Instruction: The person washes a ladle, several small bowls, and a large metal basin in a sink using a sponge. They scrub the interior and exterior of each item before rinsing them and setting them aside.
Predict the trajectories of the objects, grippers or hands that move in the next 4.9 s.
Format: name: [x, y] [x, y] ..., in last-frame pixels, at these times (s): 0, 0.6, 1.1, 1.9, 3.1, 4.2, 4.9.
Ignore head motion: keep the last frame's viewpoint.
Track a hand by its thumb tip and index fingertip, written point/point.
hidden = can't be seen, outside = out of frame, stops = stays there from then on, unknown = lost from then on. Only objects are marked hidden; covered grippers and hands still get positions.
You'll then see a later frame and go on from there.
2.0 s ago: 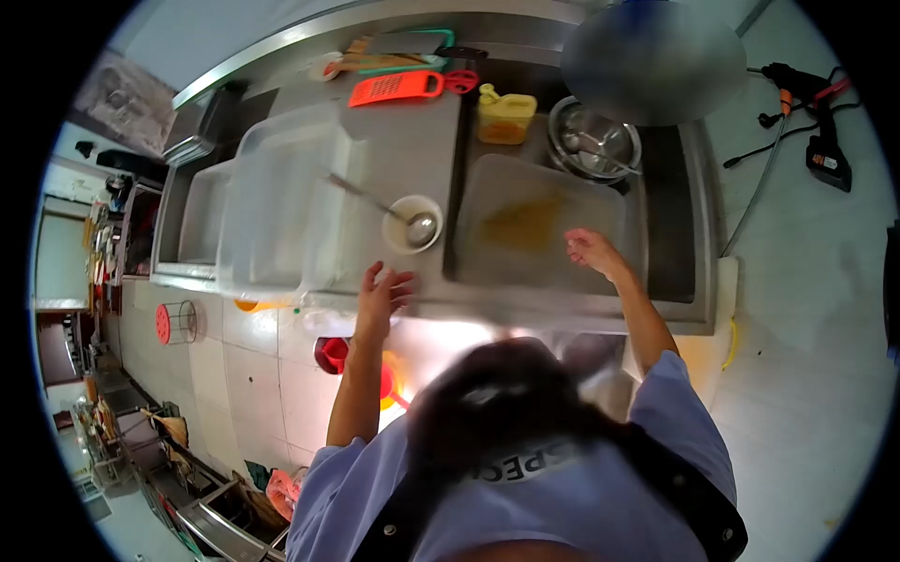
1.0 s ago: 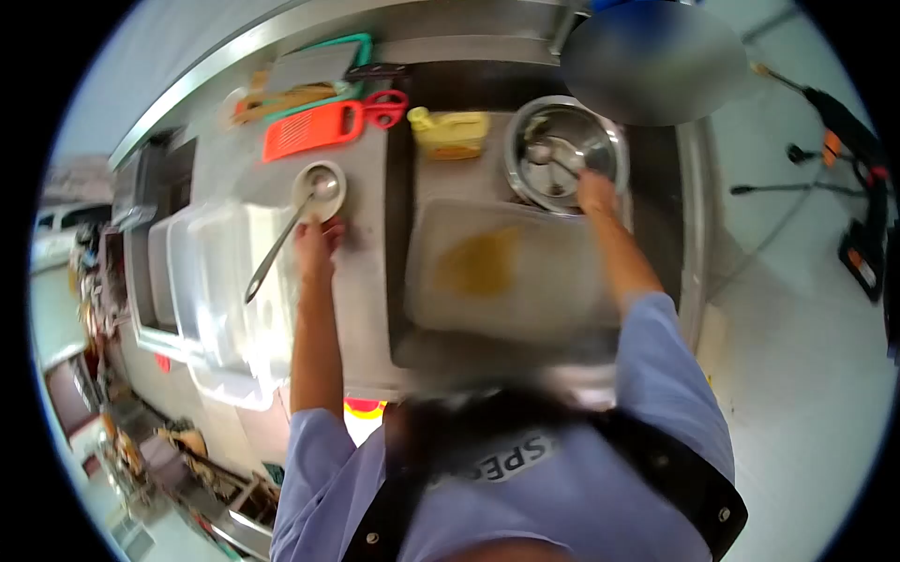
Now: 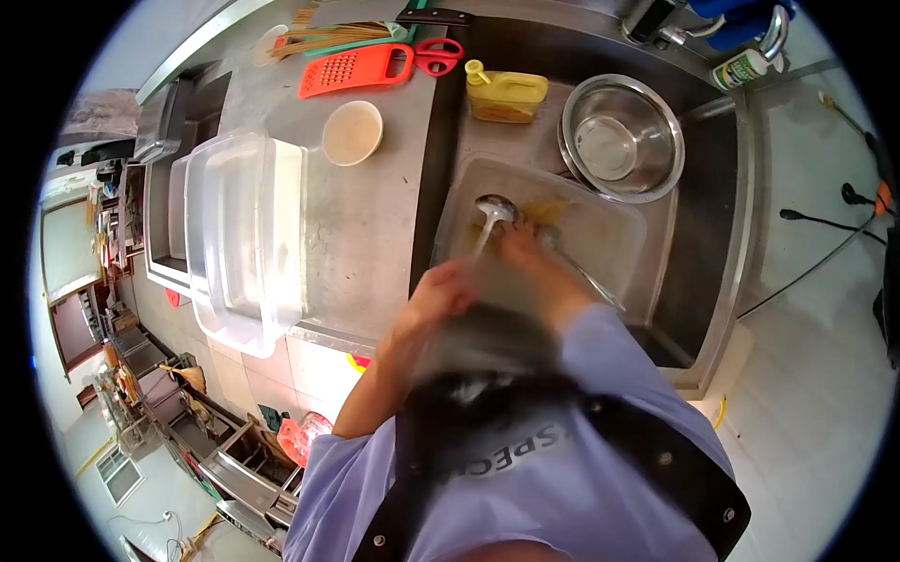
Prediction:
long-handled steel ladle: [487, 230] [479, 275] [485, 249] [494, 232] [499, 255] [474, 214] [477, 235]
steel ladle: [579, 271] [579, 271] [579, 271] [579, 271] [579, 271] [579, 271] [589, 250]
yellow sponge cloth: [532, 222] [486, 235] [548, 216] [484, 239] [514, 216] [495, 208] [529, 272]
left hand: [470, 278]/[482, 262] [495, 273]/[502, 267] [475, 280]/[476, 284] [482, 274]/[468, 243] [475, 283]/[487, 262] [469, 214]/[473, 193] [431, 226]/[432, 209]
right hand: [502, 240]/[499, 226] [494, 255]/[492, 236] [546, 228]/[553, 220] [496, 262]/[486, 247] [523, 224]/[520, 208] [487, 232]/[497, 214] [591, 249]/[588, 239]

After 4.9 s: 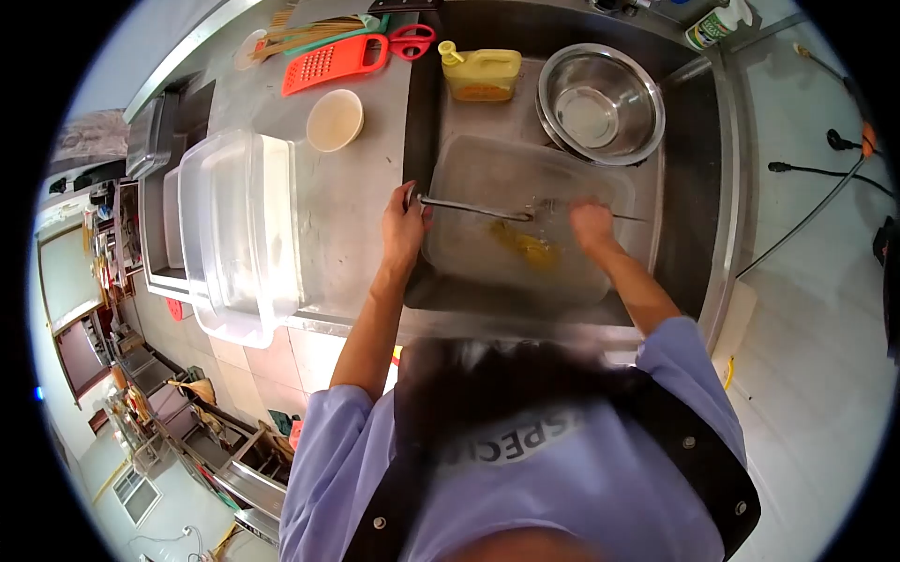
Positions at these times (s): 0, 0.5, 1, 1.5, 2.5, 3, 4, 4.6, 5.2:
long-handled steel ladle: [463, 207] [482, 209] [379, 204] [217, 251] [241, 277] stops
steel ladle: [577, 212] [496, 181] [351, 242] [225, 241] [251, 267] stops
small white bowl: [335, 119] [335, 119] [335, 119] [335, 119] [392, 134] [468, 109] [490, 200] [489, 210] [534, 223]
small white bowl: [336, 125] [336, 125] [336, 125] [336, 125] [393, 140] [460, 112] [478, 204] [483, 209] [469, 195]
yellow sponge cloth: [523, 244] [523, 244] [523, 244] [523, 244] [548, 218] [549, 215] [499, 211] [499, 215] [538, 214]
left hand: [417, 200]/[416, 185] [467, 207]/[470, 184] [311, 208]/[312, 173] [224, 283]/[231, 275] [392, 159]/[391, 138] [447, 123]/[466, 121] [480, 198]/[476, 198] [464, 197]/[479, 189] [422, 182]/[463, 174]
right hand: [580, 215]/[577, 205] [519, 195]/[517, 202] [530, 232]/[536, 232] [525, 207]/[526, 202] [544, 221]/[545, 208] [553, 206]/[548, 200] [488, 230]/[491, 228] [497, 234]/[501, 226] [541, 218]/[543, 217]

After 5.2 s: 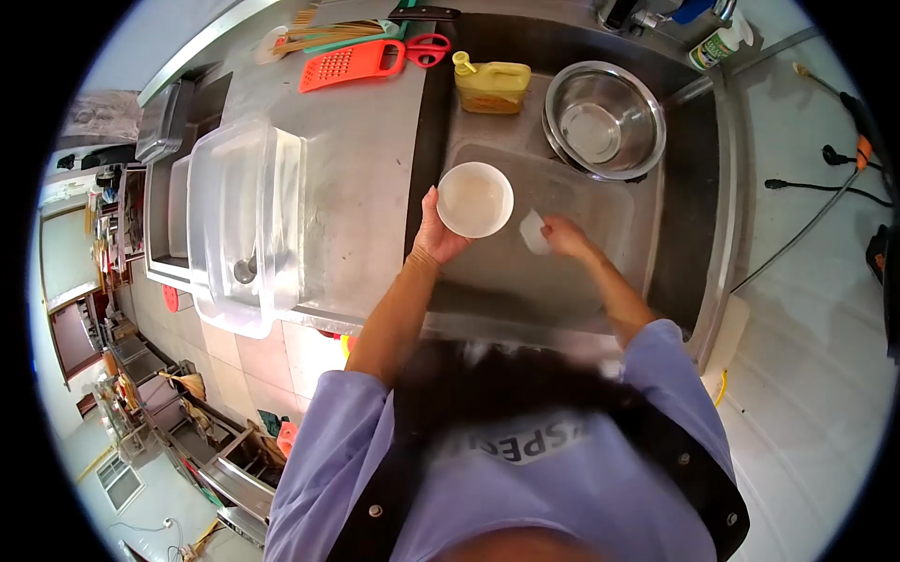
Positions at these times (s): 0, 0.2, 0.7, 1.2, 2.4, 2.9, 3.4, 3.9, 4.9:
small white bowl: [474, 200] [471, 201] [478, 192] [501, 166] [479, 102] [489, 158] [489, 218] [484, 244] [491, 215]
yellow sponge cloth: [540, 224] [548, 224] [563, 225] [495, 167] [463, 67] [476, 130] [483, 216] [575, 244] [491, 261]
left hand: [430, 184]/[469, 179] [425, 183]/[465, 178] [426, 174]/[474, 171] [473, 156]/[490, 152] [441, 92]/[469, 88] [470, 144]/[479, 144] [471, 195]/[487, 186] [460, 226]/[483, 222] [483, 208]/[487, 202]
right hand: [542, 228]/[544, 228] [536, 253]/[534, 245] [567, 234]/[566, 227] [485, 170]/[491, 159] [458, 68]/[464, 62] [484, 137]/[490, 128] [481, 199]/[481, 184] [569, 243]/[569, 230] [485, 267]/[481, 246]

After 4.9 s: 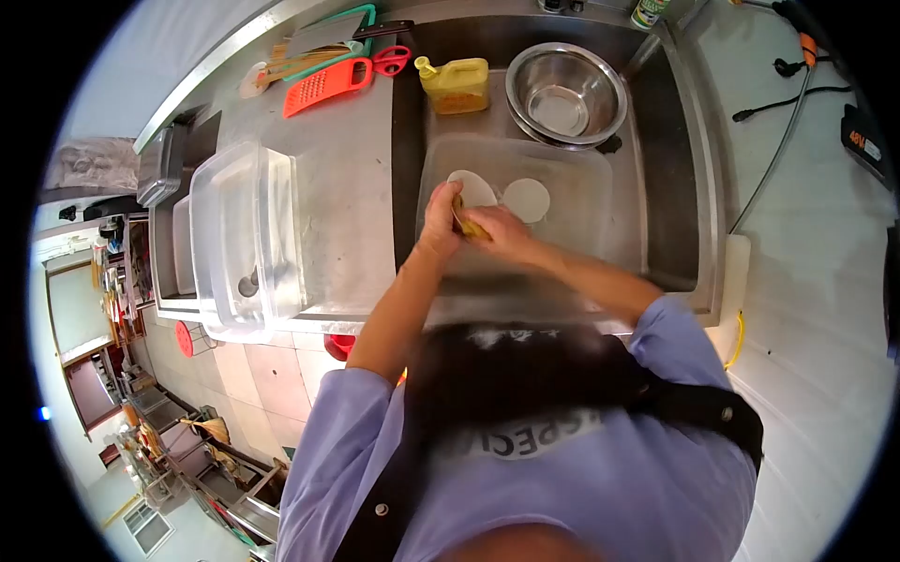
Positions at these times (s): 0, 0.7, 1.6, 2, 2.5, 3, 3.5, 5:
small white bowl: [471, 195] [460, 193] [480, 190] [488, 175] [470, 179] [497, 163] [477, 159] [499, 194]
yellow sponge cloth: [468, 222] [478, 213] hidden hidden [532, 213] [490, 152] [482, 153] [492, 214]
left hand: [459, 184]/[464, 181] [465, 191]/[460, 183] [460, 174]/[481, 181] [454, 179]/[471, 182] [470, 204]/[466, 189] [497, 181]/[504, 171] [480, 172]/[484, 158] [487, 182]/[494, 182]
right hand: [468, 237]/[461, 216] [463, 222]/[463, 209] [476, 185]/[466, 177] [498, 158]/[487, 157] [538, 204]/[539, 203] [504, 144]/[507, 144] [489, 163]/[487, 144] [489, 233]/[482, 206]

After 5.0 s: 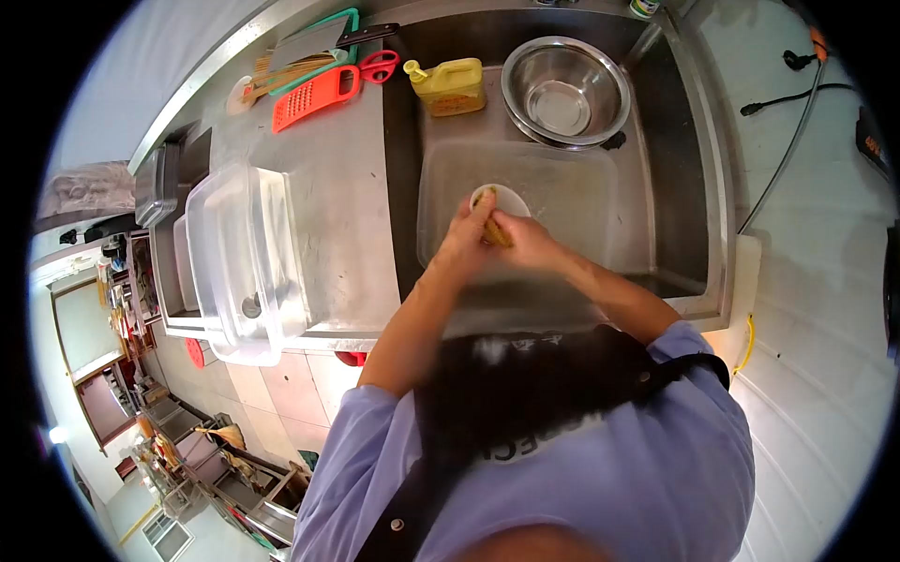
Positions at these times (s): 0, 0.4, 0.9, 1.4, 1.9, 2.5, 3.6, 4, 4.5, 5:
small white bowl: [506, 217] [506, 217] [498, 202] [486, 203] [471, 218] [478, 210] [484, 206] [491, 209] [484, 211] [498, 196]
small white bowl: [499, 209] [435, 193] [235, 289] [238, 306] stops
yellow sponge cloth: [494, 229] [518, 227] [511, 203] [486, 202] [466, 227] [476, 212] [494, 206] [501, 183] [539, 237] [494, 198]
left hand: [486, 196]/[494, 192] [413, 211]/[421, 168] [221, 297]/[224, 301] [471, 191]/[472, 180] [455, 201]/[469, 198] [461, 192]/[482, 193] [483, 191]/[481, 193] [462, 188]/[481, 192] [474, 221]/[470, 206] [498, 208]/[504, 198]
right hand: [491, 249]/[482, 221] [521, 237]/[516, 222] [502, 227]/[500, 219] [476, 241]/[468, 218] [468, 254]/[462, 237] [494, 228]/[479, 220] [489, 201]/[487, 201] [498, 185]/[485, 187] [532, 233]/[538, 227] [487, 197]/[497, 178]

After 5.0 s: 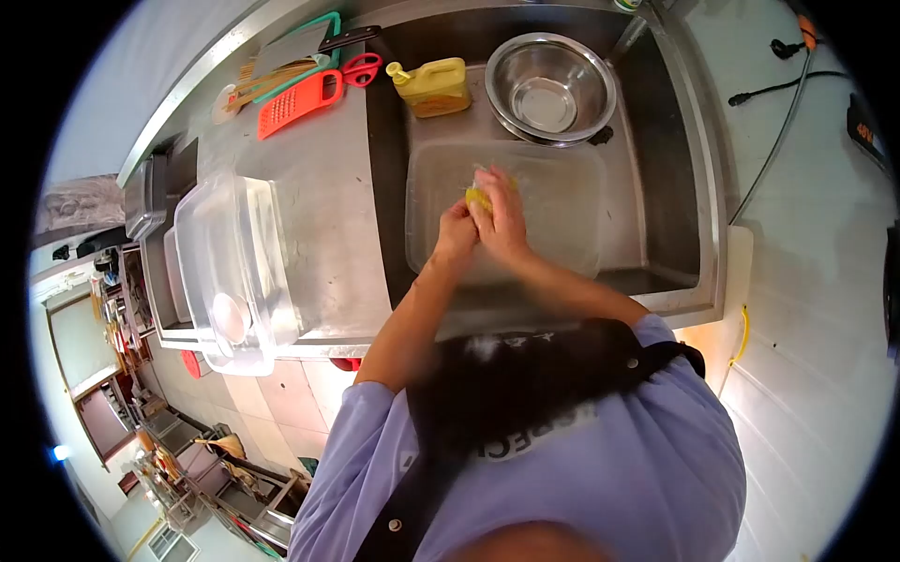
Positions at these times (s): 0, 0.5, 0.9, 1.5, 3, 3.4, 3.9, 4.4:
small white bowl: [484, 197] [447, 181] [471, 196] [220, 212] hidden [218, 285] stops
yellow sponge cloth: [480, 198] [476, 186] [481, 183] [545, 205] [538, 204] [554, 249] stops
white bowl: [225, 104] [225, 104] [225, 104] [225, 104] [182, 126] [281, 71] [650, 271] [631, 350]
red food scraps: hidden hidden [225, 106] [225, 106] [189, 120] [293, 67] [634, 317] [622, 387]
left hand: [485, 209]/[490, 198] [444, 190]/[451, 177] [457, 205]/[469, 196] [227, 240]/[227, 232] [207, 131]/[200, 125] [289, 131]/[278, 105] [590, 298]/[601, 285] [583, 357]/[601, 342]
right hand: [473, 198]/[483, 178] [475, 180]/[478, 167] [480, 177]/[483, 169] [550, 203]/[553, 196] [538, 225]/[538, 216] [518, 204]/[512, 172] [604, 325]/[626, 287] [596, 387]/[613, 340]

